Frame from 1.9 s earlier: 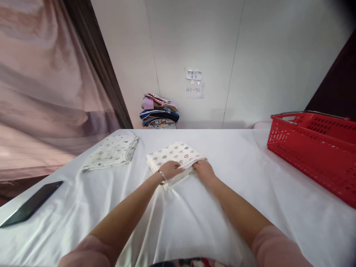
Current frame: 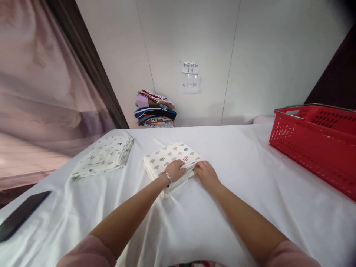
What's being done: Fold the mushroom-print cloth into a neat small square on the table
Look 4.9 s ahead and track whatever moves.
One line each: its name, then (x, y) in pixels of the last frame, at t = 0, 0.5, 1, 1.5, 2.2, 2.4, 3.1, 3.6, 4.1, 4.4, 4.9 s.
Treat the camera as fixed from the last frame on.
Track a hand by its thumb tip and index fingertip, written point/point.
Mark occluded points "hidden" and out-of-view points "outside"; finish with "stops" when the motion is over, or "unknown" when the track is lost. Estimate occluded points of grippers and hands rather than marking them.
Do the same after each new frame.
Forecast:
left hand: (184, 168)/(187, 167) (185, 168)/(187, 169) (188, 171)/(188, 170) (189, 172)/(188, 166) (177, 179)/(181, 175) (178, 178)/(180, 176) (164, 165)/(162, 160) (165, 161)/(162, 155) (166, 161)/(163, 154) (170, 162)/(170, 155) (180, 180)/(182, 169)
right hand: (195, 171)/(194, 173) (195, 171)/(194, 173) (195, 170)/(194, 173) (195, 171)/(193, 172) (196, 171)/(191, 170) (192, 173)/(188, 171) (186, 175)/(183, 175) (177, 181)/(174, 181) (177, 182)/(174, 182) (177, 183)/(174, 182) (178, 183)/(177, 182)

